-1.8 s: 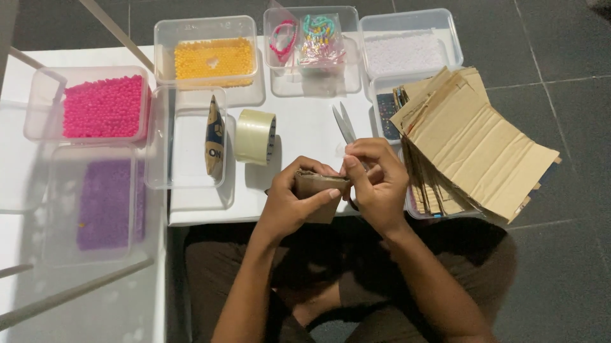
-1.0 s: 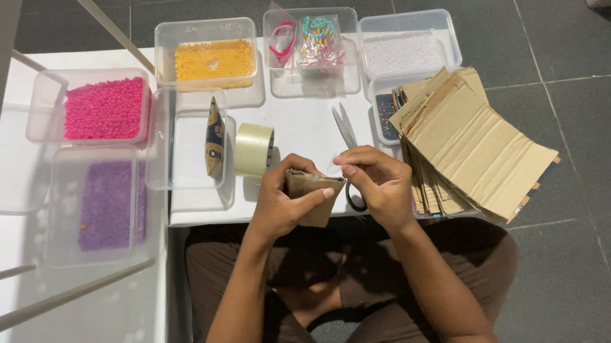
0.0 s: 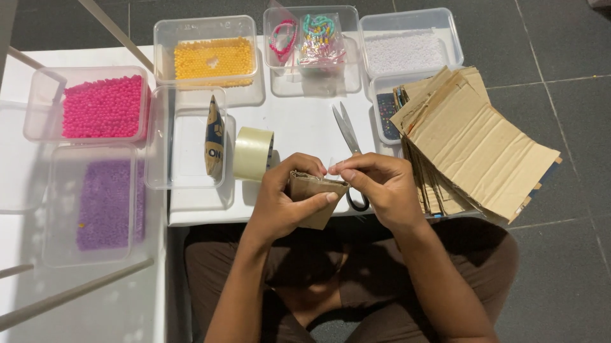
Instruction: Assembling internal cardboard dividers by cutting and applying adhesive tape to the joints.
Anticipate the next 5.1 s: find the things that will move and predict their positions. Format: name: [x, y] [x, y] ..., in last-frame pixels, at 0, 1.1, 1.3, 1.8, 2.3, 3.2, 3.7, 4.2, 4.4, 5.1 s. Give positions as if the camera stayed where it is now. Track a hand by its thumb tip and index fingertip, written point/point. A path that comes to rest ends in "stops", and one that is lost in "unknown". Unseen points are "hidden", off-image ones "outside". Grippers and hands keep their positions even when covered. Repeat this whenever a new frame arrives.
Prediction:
small folded cardboard piece: [316, 197] [319, 197] [315, 194] [315, 195] [319, 214] [316, 201] [326, 196] [326, 166] [314, 167] [316, 175]
roll of clear tape: [254, 153] [254, 153] [254, 153] [254, 153] [254, 153] [254, 153] [254, 153] [254, 153] [254, 153] [298, 147]
left hand: [336, 199]/[320, 182] [338, 202]/[320, 180] [333, 198]/[318, 168] [336, 197]/[329, 170] [333, 195]/[332, 178] [321, 184]/[312, 157] [330, 184]/[333, 155] [293, 161]/[275, 123] [276, 168]/[246, 117] [266, 143]/[251, 118]
right hand: [342, 171]/[336, 170] [347, 179]/[341, 176] [345, 182]/[337, 179] [337, 187]/[347, 144] [342, 189]/[340, 177] [322, 202]/[322, 182] [332, 184]/[323, 170] [329, 166]/[352, 152] [319, 170]/[336, 158] [315, 178]/[326, 132]

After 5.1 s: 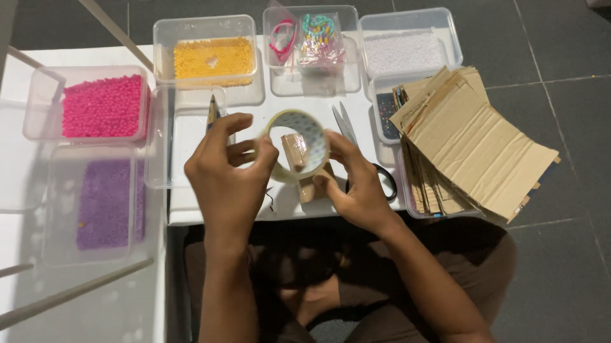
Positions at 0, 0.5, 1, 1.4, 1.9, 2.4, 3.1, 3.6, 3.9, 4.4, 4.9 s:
roll of clear tape: [296, 146] [323, 151] [336, 142] [337, 140] [333, 146] [342, 155] [345, 152] [308, 121] [308, 112] [307, 105] [309, 107]
black-handled scissors: [350, 140] [350, 140] [350, 140] [350, 140] [350, 140] [350, 140] [350, 140] [351, 143] [355, 152] [358, 146] [324, 198]
left hand: [265, 142]/[250, 117] [276, 138]/[275, 135] [328, 158]/[310, 142] [317, 156]/[316, 154] [301, 153]/[306, 159] [300, 157]/[308, 166] [300, 155]/[304, 163] [269, 134]/[276, 139] [269, 125]/[277, 129] [270, 118]/[277, 122] [269, 118]/[277, 121]
right hand: [315, 177]/[325, 132] [327, 172]/[340, 129] [337, 163]/[352, 123] [344, 162]/[353, 122] [335, 167]/[346, 129] [337, 175]/[351, 136] [343, 169]/[355, 129] [343, 171]/[348, 140] [361, 195]/[353, 154] [361, 181]/[369, 121] [327, 224]/[315, 200]

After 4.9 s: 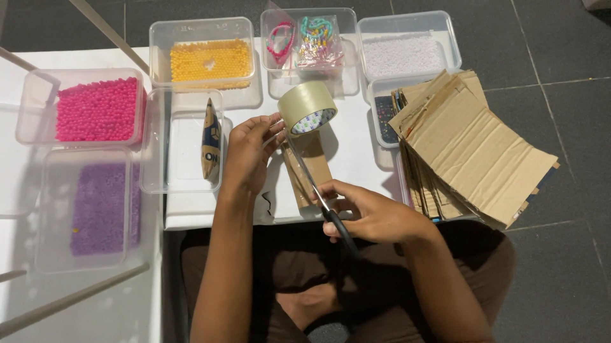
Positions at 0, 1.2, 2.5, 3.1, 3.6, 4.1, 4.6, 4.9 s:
roll of clear tape: [307, 108] [321, 111] [327, 112] [333, 111] stops
black-handled scissors: [322, 200] [319, 179] [322, 172] [322, 178] [329, 169] [332, 162] [336, 158] [338, 159]
piece of clear tape: hidden hidden hidden [277, 134] [258, 134] [264, 131] [261, 129] [264, 124]
left hand: [267, 119]/[275, 122] [278, 123]/[286, 127] [287, 124]/[293, 126] [272, 132]/[277, 137] [247, 139]/[260, 135] [293, 159]/[277, 140] [297, 166]/[264, 131] [288, 165]/[261, 128]
right hand: [324, 226]/[313, 202] [323, 202]/[308, 182] [325, 187]/[312, 174] [320, 199]/[316, 174] [325, 190]/[321, 163] [341, 193]/[339, 162] [348, 184]/[345, 157] [344, 174]/[346, 155]

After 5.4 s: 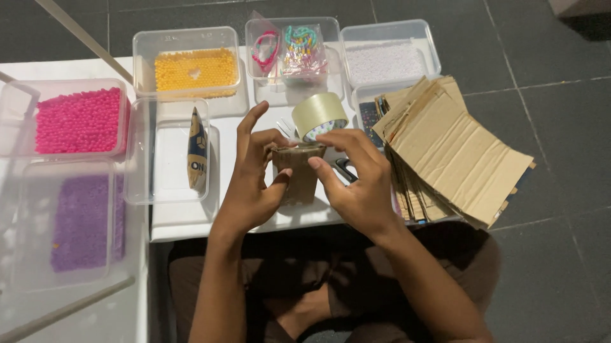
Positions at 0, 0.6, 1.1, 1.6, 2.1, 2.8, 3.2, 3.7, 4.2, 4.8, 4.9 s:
small folded cardboard piece: [298, 172] [298, 172] [293, 163] [291, 157] [292, 157] [289, 160] [292, 156] stops
piece of clear tape: [298, 141] [303, 146] [313, 149] [315, 153] [315, 149] [311, 152] [324, 151] [318, 153] [313, 150] stops
left hand: [288, 172]/[285, 143] [296, 175]/[300, 134] [307, 176]/[297, 149] [309, 172]/[297, 145] [300, 174]/[295, 140] [312, 170]/[295, 154] [309, 171]/[294, 149] [311, 173]/[295, 145] [318, 167]/[297, 140] [316, 165]/[298, 146] [317, 167]/[298, 147]
right hand: [309, 157]/[315, 141] [310, 147]/[312, 147] [321, 154]/[319, 144] [320, 156]/[320, 150] [314, 158]/[330, 106] [314, 157]/[337, 102] [330, 160]/[325, 139] [327, 160]/[319, 154] [321, 159]/[319, 154] stops

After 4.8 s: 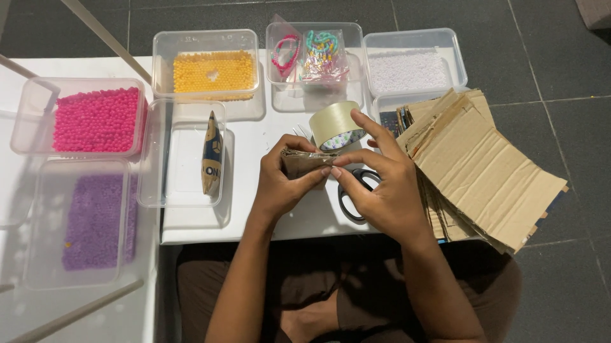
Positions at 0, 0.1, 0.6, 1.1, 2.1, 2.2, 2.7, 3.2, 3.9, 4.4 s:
small folded cardboard piece: [306, 163] [307, 163] [305, 165] [306, 165] [303, 177] [305, 181] [306, 183] [305, 186] [305, 180] [292, 172]
left hand: [331, 175]/[312, 154] [332, 176]/[313, 156] [331, 176]/[311, 160] [330, 179]/[310, 162] [326, 191]/[323, 169] [327, 195]/[326, 174] [327, 199]/[328, 181] [325, 199]/[326, 175] [323, 196]/[324, 172] [317, 185]/[312, 161]
right hand: [334, 171]/[334, 166] [334, 168]/[336, 165] [330, 161]/[339, 165] [332, 169]/[330, 165] [331, 169]/[329, 171] [331, 171]/[329, 175] [332, 174]/[329, 174] [332, 174]/[335, 163] [345, 153]/[327, 168] [316, 167]/[315, 159]

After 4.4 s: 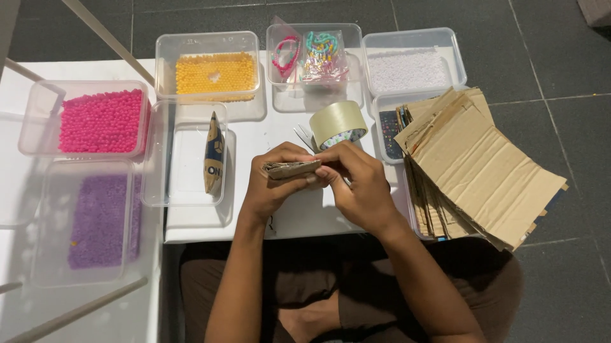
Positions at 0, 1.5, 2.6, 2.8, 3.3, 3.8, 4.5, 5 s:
small folded cardboard piece: [292, 171] [296, 176] [307, 192] stops
roll of clear tape: [338, 125] [334, 119] [335, 142] [340, 139] [338, 136] [334, 137] [303, 148] [325, 150]
left hand: [317, 184]/[312, 160] [296, 161]/[250, 127] [311, 177]/[288, 136] [298, 166]/[294, 139] [302, 160]/[302, 148] [293, 157]/[298, 153] [263, 147]/[268, 158] [280, 155]/[284, 167]
right hand: [316, 166]/[315, 158] [331, 168]/[342, 109] [366, 158]/[367, 115] [359, 161]/[372, 116] [345, 166]/[369, 117] [336, 172]/[362, 121] [316, 178]/[342, 117] [311, 188]/[343, 116]

